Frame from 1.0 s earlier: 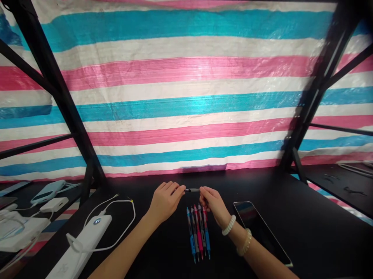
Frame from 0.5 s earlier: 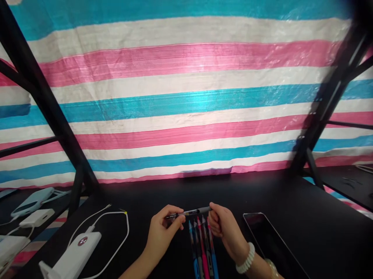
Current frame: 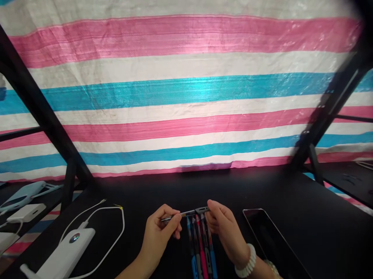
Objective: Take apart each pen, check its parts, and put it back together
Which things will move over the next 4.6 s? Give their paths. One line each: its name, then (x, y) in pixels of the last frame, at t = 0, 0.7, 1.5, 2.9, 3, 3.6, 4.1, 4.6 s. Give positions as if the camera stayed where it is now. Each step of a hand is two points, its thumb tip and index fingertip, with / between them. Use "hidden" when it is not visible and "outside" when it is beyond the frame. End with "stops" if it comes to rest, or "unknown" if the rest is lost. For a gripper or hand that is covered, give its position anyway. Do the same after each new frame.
left hand: (181, 213)/(179, 219) (177, 209)/(176, 211) unknown
right hand: (207, 200)/(216, 219) (206, 201)/(210, 220) (202, 203)/(207, 220) (202, 205)/(202, 211) (202, 206)/(204, 211) (215, 202)/(219, 207) stops

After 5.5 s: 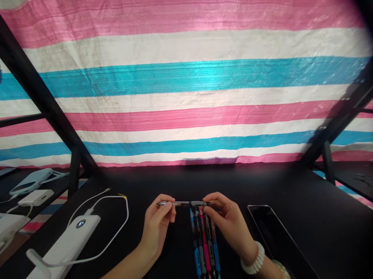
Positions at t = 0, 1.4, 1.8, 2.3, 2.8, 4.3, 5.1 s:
grey-grip clear pen: (185, 204) (180, 203) (181, 203) (182, 204) (167, 216) (157, 228) (150, 226)
left hand: (172, 202)/(174, 203) (170, 198)/(171, 200) (171, 196)/(173, 200) (171, 195)/(174, 194) (168, 189)/(166, 181) (169, 199)/(163, 195) (158, 207)/(156, 199)
right hand: (202, 206)/(203, 204) (202, 207)/(202, 214) (203, 204)/(209, 222) (202, 204)/(210, 226) (203, 203)/(202, 219) (199, 213)/(195, 225) (201, 211)/(197, 217)

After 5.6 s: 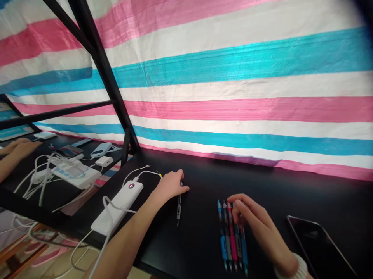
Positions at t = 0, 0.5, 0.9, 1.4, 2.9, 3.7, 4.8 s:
grey-grip clear pen: (180, 203) (184, 195) (184, 195) hidden hidden hidden hidden
blue-grip clear pen: (222, 232) (222, 230) (222, 216) (217, 195) (217, 191) (216, 190) (217, 188)
left hand: (188, 188)/(184, 179) (218, 226)/(222, 224) (217, 207)/(222, 212) (214, 196)/(216, 194) (214, 188)/(210, 189) (211, 186)/(209, 187) (204, 182)/(202, 186)
right hand: (235, 200)/(228, 203) (245, 193)/(241, 195) (238, 195)/(236, 203) (232, 196)/(236, 213) (236, 194)/(240, 208) (239, 194)/(234, 196) (255, 197)/(257, 199)

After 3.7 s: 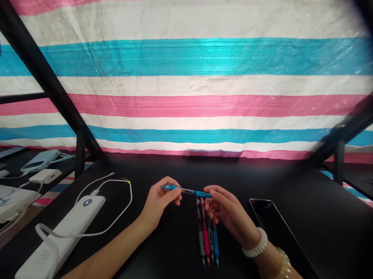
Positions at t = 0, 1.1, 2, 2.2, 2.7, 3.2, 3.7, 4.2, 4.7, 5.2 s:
left hand: (182, 189)/(180, 190) (175, 185)/(172, 190) (177, 187)/(175, 192) (177, 187)/(175, 192) (180, 189)/(177, 194) (182, 189)/(177, 195) (179, 187)/(175, 194) stops
right hand: (208, 191)/(205, 194) (223, 191)/(225, 193) (222, 192)/(225, 193) (221, 192)/(223, 194) (206, 195)/(209, 193) (209, 191)/(209, 206) (206, 195)/(208, 193) (208, 193)/(205, 194) (204, 196)/(204, 195) (205, 194)/(207, 214)

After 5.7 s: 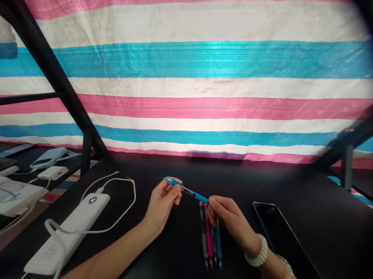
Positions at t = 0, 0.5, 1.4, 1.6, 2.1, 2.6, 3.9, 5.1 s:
blue-grip clear pen: (188, 191) (182, 188) (164, 195) (165, 198) (165, 196) (158, 197) (162, 186) (162, 186)
grey-grip clear pen: (203, 232) (203, 232) (203, 232) (203, 232) (203, 232) (203, 232) (203, 232) (193, 198)
left hand: (182, 185)/(182, 184) (175, 178)/(174, 173) (171, 173)/(166, 165) (173, 175)/(168, 169) (172, 174)/(166, 169) (168, 176)/(162, 170) (198, 228)/(205, 223) (190, 199)/(194, 197)
right hand: (208, 197)/(212, 220) (207, 197)/(209, 221) (205, 202)/(210, 225) (205, 202)/(209, 224) (204, 203)/(209, 224) (203, 205)/(208, 226) (226, 188)/(225, 203) (212, 191)/(217, 208)

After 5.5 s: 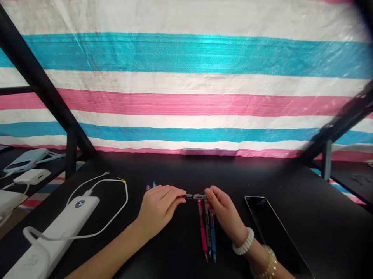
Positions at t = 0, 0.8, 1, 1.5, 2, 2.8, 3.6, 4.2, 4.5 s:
grey-grip clear pen: (186, 196) (191, 200) (187, 194) (183, 188) stops
left hand: (184, 197)/(186, 196) (189, 203)/(190, 202) (187, 197)/(184, 194) (179, 186)/(177, 188) (178, 184)/(175, 189) (180, 185)/(176, 191) (179, 185)/(175, 191) (178, 184)/(174, 190) (176, 182)/(173, 189)
right hand: (205, 188)/(210, 203) (210, 186)/(217, 203) (210, 186)/(215, 203) (207, 189)/(211, 201) (206, 188)/(206, 204) (204, 189)/(207, 203) (205, 189)/(204, 200) (205, 191)/(206, 194) (209, 191)/(212, 193)

